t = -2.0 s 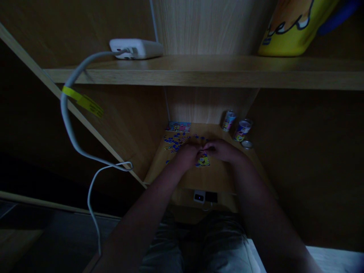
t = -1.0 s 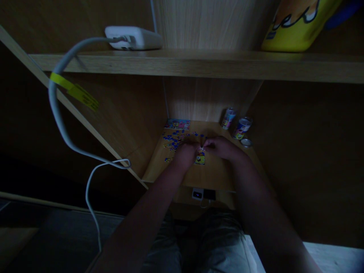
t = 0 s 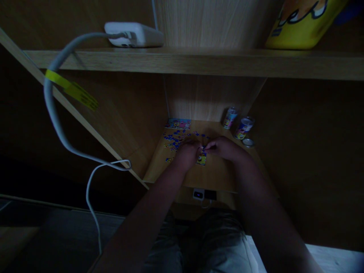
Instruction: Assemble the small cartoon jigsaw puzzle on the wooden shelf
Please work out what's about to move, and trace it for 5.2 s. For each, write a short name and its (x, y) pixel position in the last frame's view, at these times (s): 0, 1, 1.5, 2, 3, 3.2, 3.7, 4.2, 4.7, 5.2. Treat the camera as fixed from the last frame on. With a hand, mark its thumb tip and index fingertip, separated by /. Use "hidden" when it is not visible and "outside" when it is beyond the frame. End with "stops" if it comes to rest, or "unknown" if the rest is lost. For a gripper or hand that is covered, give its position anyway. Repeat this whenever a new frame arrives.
small jigsaw piece: (202, 148) (200, 144) (201, 146) (201, 146) (201, 145) (204, 148) (203, 149) (203, 149) (199, 141) (197, 141)
left hand: (200, 149)/(201, 152) (198, 146)/(200, 146) (198, 148)/(200, 149) (198, 148)/(199, 149) (198, 147)/(200, 148) (202, 151)/(204, 152) (201, 152)/(203, 154) (201, 152)/(203, 154) (197, 142)/(199, 145) (196, 143)/(198, 144)
right hand: (205, 152)/(205, 154) (204, 151)/(204, 151) (204, 151)/(203, 152) (206, 150)/(203, 151) (208, 146)/(202, 147) (208, 145)/(202, 148) (206, 145)/(202, 147) (203, 147)/(203, 148) (200, 139)/(199, 141) (197, 143)/(196, 142)

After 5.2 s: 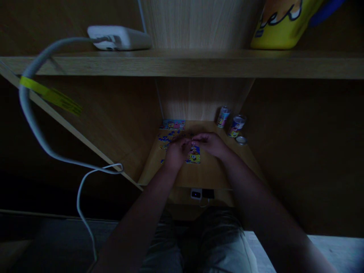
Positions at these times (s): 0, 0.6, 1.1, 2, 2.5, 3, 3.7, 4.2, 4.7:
small jigsaw piece: (192, 141) (196, 142) (193, 143) (194, 142) (196, 142) (196, 146) (191, 148) (190, 150) (190, 151)
left hand: (191, 143)/(192, 145) (189, 145)/(192, 146) (192, 145)/(194, 145) (191, 144)/(195, 143) (190, 145)/(192, 146) (185, 150)/(191, 153) (180, 148)/(187, 151) (183, 150)/(189, 154) unknown
right hand: (191, 143)/(191, 142) (195, 140)/(195, 140) (194, 144)/(198, 143) (194, 148)/(195, 141) (195, 143)/(197, 140) (196, 144)/(196, 143) (189, 147)/(190, 146) (188, 148)/(189, 148) (190, 148)/(189, 150)

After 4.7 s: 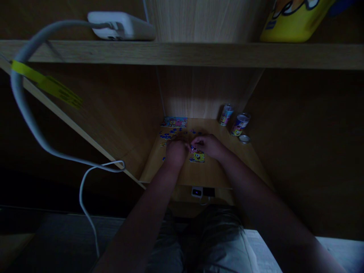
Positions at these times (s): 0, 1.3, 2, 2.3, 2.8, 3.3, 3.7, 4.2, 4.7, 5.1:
right hand: (192, 146)/(191, 148) (201, 146)/(196, 150) (208, 138)/(202, 142) (208, 138)/(202, 141) (205, 136)/(202, 138) (196, 137)/(192, 133) (199, 136)/(196, 133) (191, 142)/(187, 141) (194, 138)/(192, 139) (196, 136)/(195, 139)

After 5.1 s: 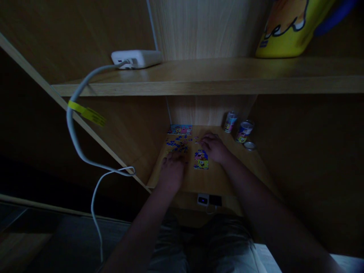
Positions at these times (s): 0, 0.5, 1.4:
left hand: (182, 164)/(185, 164) (184, 162)/(186, 157) (195, 149)/(196, 149)

